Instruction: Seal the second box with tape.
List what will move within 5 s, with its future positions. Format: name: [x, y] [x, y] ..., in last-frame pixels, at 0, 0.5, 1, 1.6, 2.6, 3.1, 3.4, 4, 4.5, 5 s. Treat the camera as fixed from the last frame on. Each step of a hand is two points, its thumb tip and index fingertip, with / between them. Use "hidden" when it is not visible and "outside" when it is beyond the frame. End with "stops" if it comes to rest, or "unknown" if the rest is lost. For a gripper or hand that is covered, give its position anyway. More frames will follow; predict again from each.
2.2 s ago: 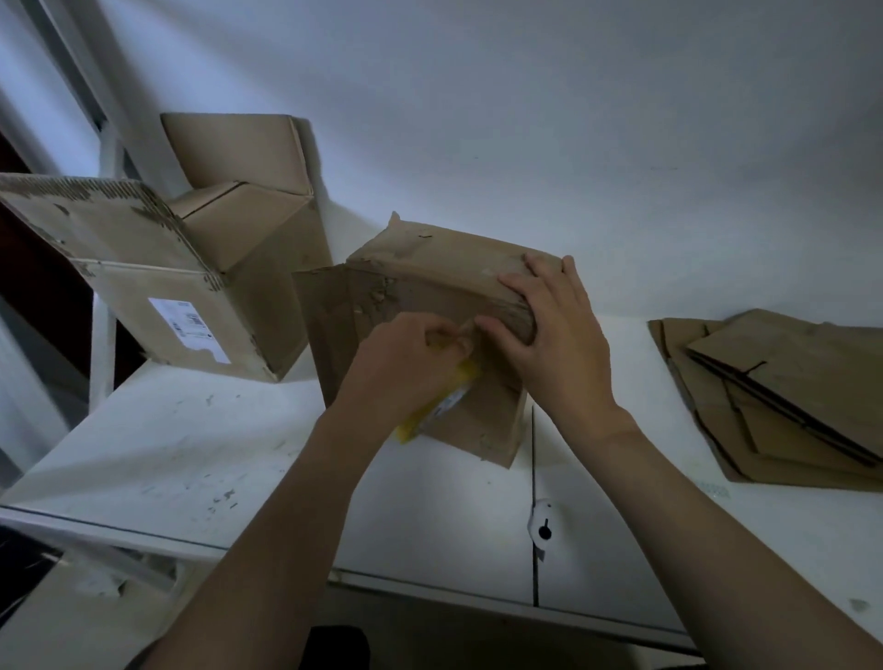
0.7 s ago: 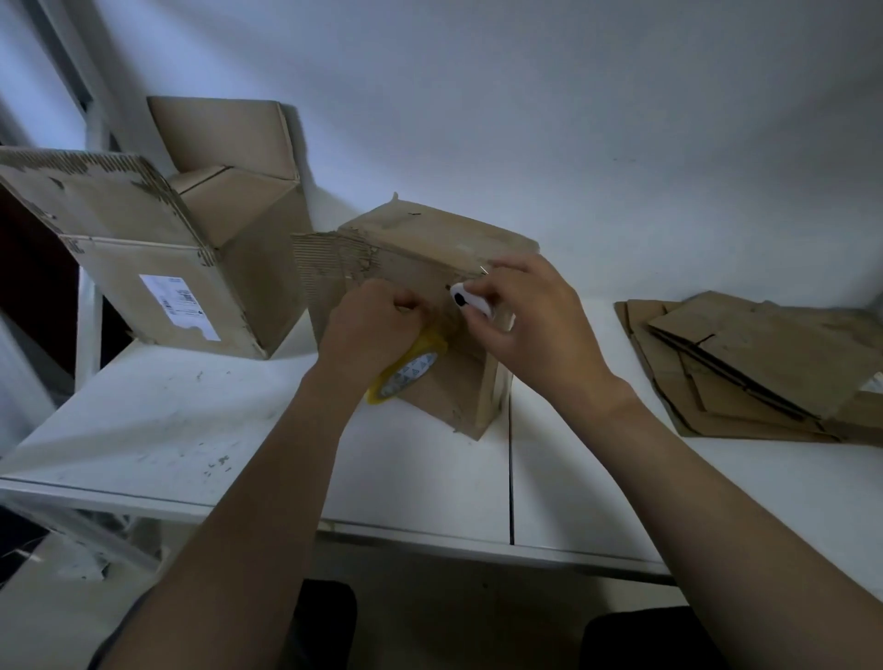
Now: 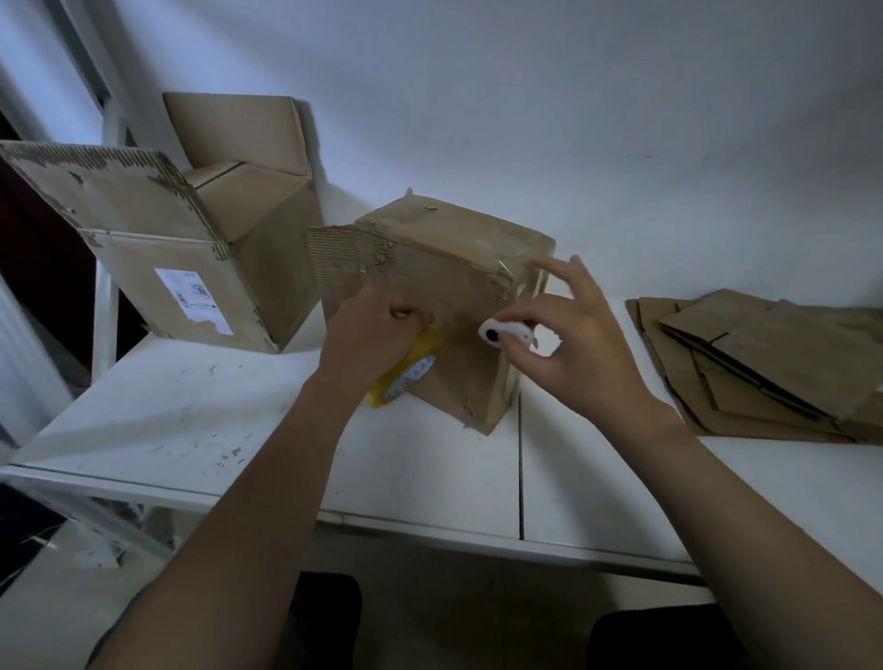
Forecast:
narrow brown cardboard box: [439, 304] [444, 305] [444, 305] [432, 300] [443, 284] [445, 348] [426, 356] stops
yellow tape roll: [404, 372] [422, 369] [411, 364] [411, 352] [366, 294] [354, 300] [349, 333] [338, 335] [334, 381] [443, 355]
small white box cutter: [505, 333] [552, 448] stops
left hand: [425, 302]/[425, 303] [436, 305]/[435, 302] [422, 293]/[419, 292] [412, 298]/[411, 292] [398, 286]/[348, 247] [386, 295]/[343, 251] [385, 314]/[341, 279] [368, 311]/[330, 279] [324, 323]/[336, 287] [391, 298]/[390, 308]
right hand: [506, 333]/[503, 323] [558, 441]/[546, 444] [558, 308]/[561, 267] [465, 306]/[501, 226] [504, 296]/[505, 254] [475, 299]/[468, 262] [453, 327]/[435, 292] [424, 348]/[416, 315] [364, 355]/[387, 281] [420, 400]/[427, 320]

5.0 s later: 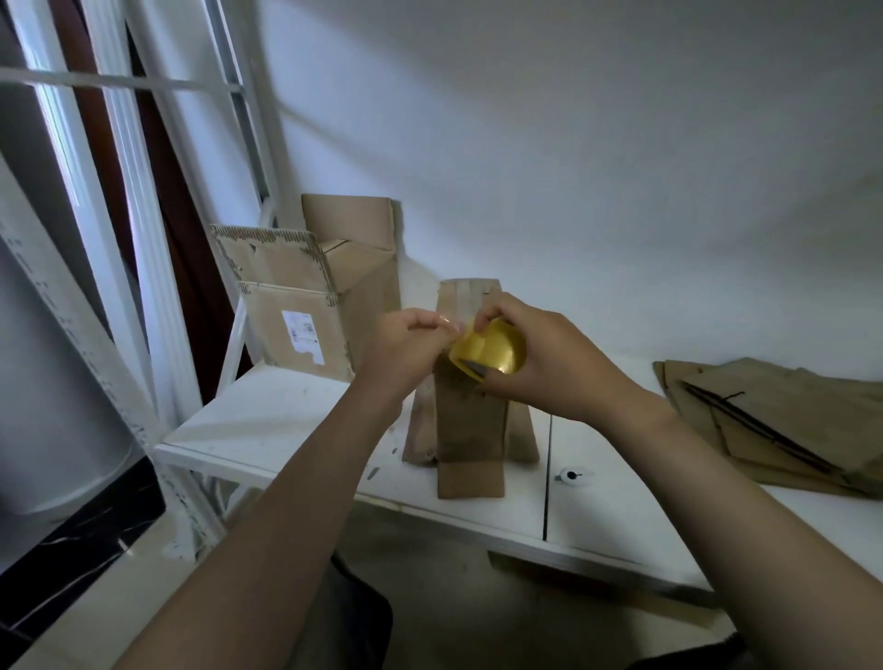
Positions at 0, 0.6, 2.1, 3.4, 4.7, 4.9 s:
narrow brown cardboard box: [470, 390] [470, 390] [470, 390] [466, 370] stops
yellow tape roll: [488, 351] [527, 347] [536, 368] [532, 370] stops
left hand: [460, 320]/[458, 327] [444, 309]/[443, 308] [419, 342]/[426, 343] [488, 336]/[485, 300] [464, 341]/[430, 307] [434, 338]/[421, 324]
right hand: [473, 377]/[480, 330] [531, 358]/[520, 307] [538, 376]/[518, 350] [538, 379]/[513, 351] [533, 380]/[511, 351] [527, 379]/[507, 348]

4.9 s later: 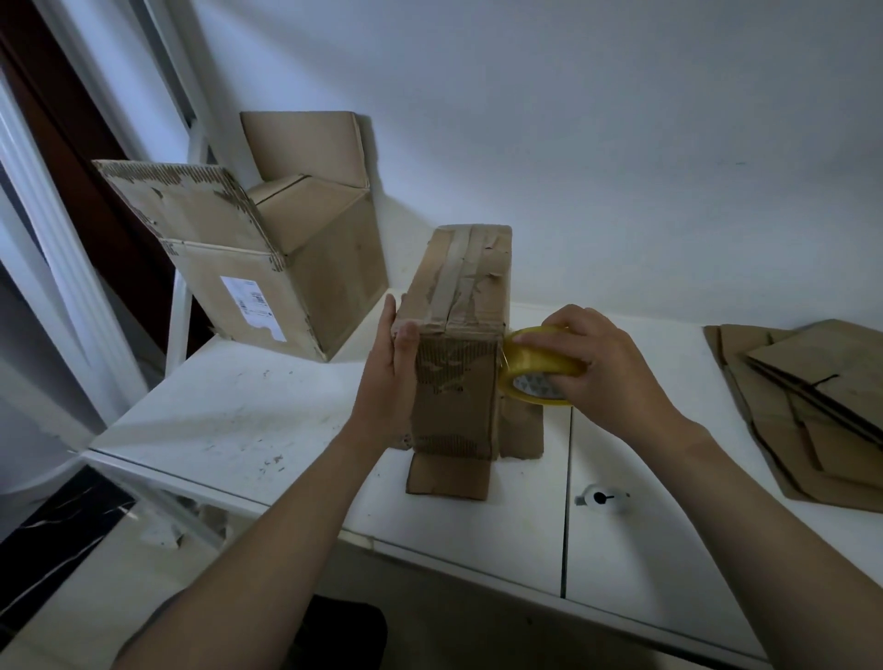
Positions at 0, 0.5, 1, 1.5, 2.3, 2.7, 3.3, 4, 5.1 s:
narrow brown cardboard box: [459, 354] [462, 343] [458, 339] [490, 330] [570, 286] [455, 341] [443, 331] [438, 328] [456, 339]
yellow tape roll: [542, 367] [535, 360] [518, 367] [532, 406] [489, 369] [461, 354] [472, 361] [438, 415] [453, 409]
left hand: [407, 323]/[391, 299] [488, 322]/[410, 289] [495, 339]/[407, 287] [508, 339]/[411, 220] [540, 330]/[467, 218] [486, 350]/[474, 264] [506, 356]/[491, 301] [485, 358]/[486, 358] [483, 333]/[487, 336]
right hand: [543, 377]/[513, 336] [514, 387]/[518, 343] [504, 380]/[498, 346] [518, 344]/[519, 258] [524, 255]/[541, 116] [522, 327]/[544, 248] [501, 312]/[527, 272] [490, 324]/[534, 277] [625, 511]/[627, 506]

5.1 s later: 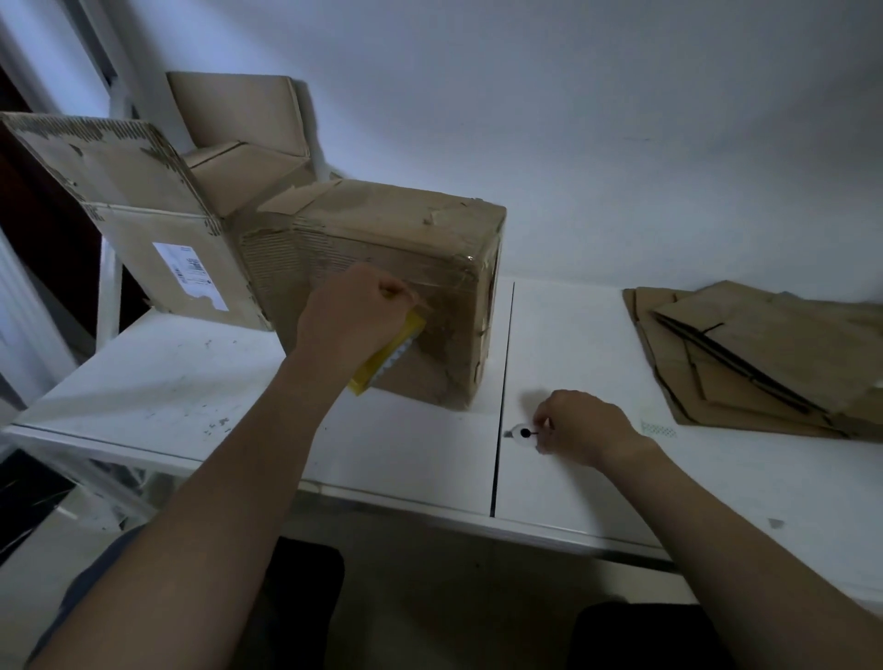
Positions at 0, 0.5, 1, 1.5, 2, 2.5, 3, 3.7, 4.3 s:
narrow brown cardboard box: [389, 287] [389, 287] [386, 282] [383, 279] [385, 289] [385, 289] [376, 282] [381, 283] [407, 295]
yellow tape roll: [388, 352] [381, 357] [381, 361] [371, 365] [386, 385] [381, 383] [377, 353] [369, 340] [319, 309]
small white box cutter: [527, 432] [485, 307] [437, 295] [460, 332] [525, 418] stops
left hand: [412, 281]/[418, 286] [398, 282]/[411, 288] [402, 276]/[408, 287] [383, 293]/[390, 299] [399, 319]/[407, 326] [396, 313]/[405, 314] [384, 282]/[386, 277] [371, 286]/[372, 277] [336, 260]/[305, 234]
right hand: [547, 443]/[549, 439] [486, 320]/[492, 294] [439, 307]/[443, 294] [460, 336]/[464, 331] [522, 411]/[518, 408] [519, 365]/[521, 343] [442, 246]/[448, 217] [470, 231]/[474, 197] [440, 234]/[444, 217]

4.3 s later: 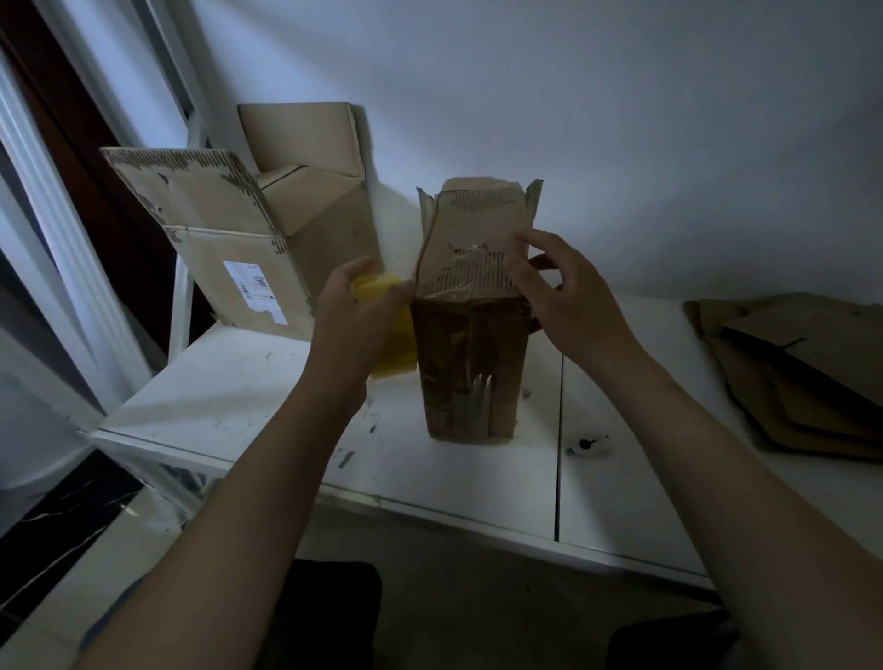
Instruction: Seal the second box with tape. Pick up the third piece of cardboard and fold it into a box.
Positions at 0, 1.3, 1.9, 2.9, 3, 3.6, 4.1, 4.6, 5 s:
narrow brown cardboard box: [473, 311] [433, 295] [391, 262] [377, 258] stops
yellow tape roll: [388, 325] [366, 340] [318, 349] [525, 380] [532, 384] [542, 376] [535, 380] [543, 357] [533, 372]
left hand: [407, 277]/[374, 252] [376, 311]/[365, 287] [319, 324]/[315, 301] [540, 342]/[537, 325] [548, 348]/[537, 322] [545, 321]/[542, 317] [536, 325]/[534, 325] [543, 320]/[521, 300] [545, 337]/[536, 307]
right hand: [510, 250]/[510, 232] [466, 351]/[448, 281] [396, 319]/[380, 266] [544, 319]/[546, 325] [550, 324]/[550, 329] [558, 312]/[559, 316] [549, 320]/[556, 310] [554, 309]/[555, 310] [543, 325]/[551, 325]

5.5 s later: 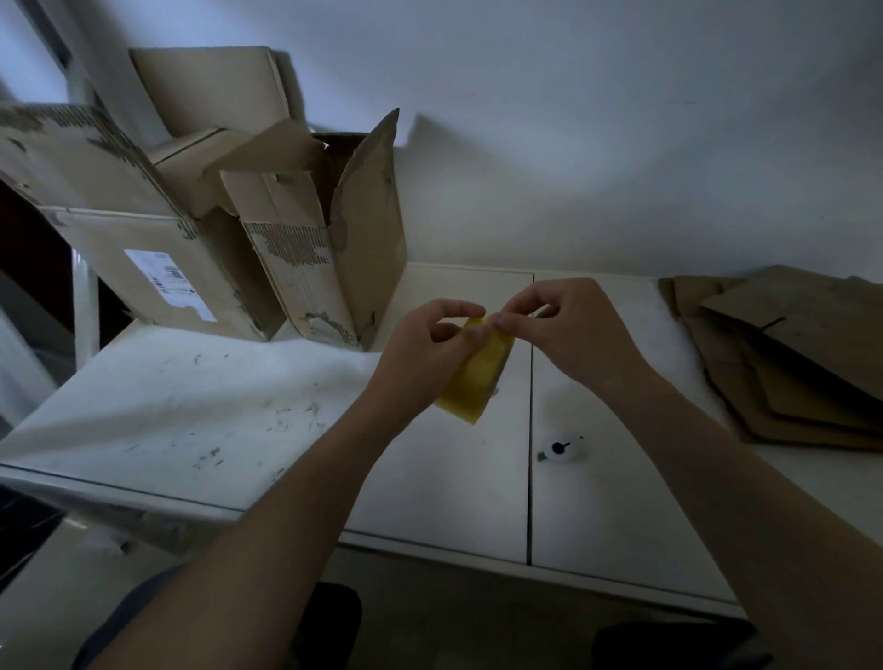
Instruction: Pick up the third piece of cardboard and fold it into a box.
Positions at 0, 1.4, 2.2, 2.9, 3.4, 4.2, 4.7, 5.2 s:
yellow tape roll: [473, 372] [323, 394] stops
small foldable cardboard carton: [806, 329] outside [860, 243] [474, 272] [487, 277] [529, 310] [534, 307] [527, 313]
left hand: [489, 318]/[482, 304] [668, 362]/[666, 328] [793, 297]/[781, 315] [458, 254]/[463, 272] [414, 273]/[442, 252] [500, 311]/[466, 241] [498, 318]/[518, 200] [522, 299]/[527, 203]
right hand: [493, 313]/[500, 314] [769, 383]/[769, 359] [813, 308]/[820, 263] [514, 278]/[507, 223] [568, 266]/[533, 248] [597, 283]/[592, 249] [597, 280]/[583, 239] [534, 282]/[534, 253]

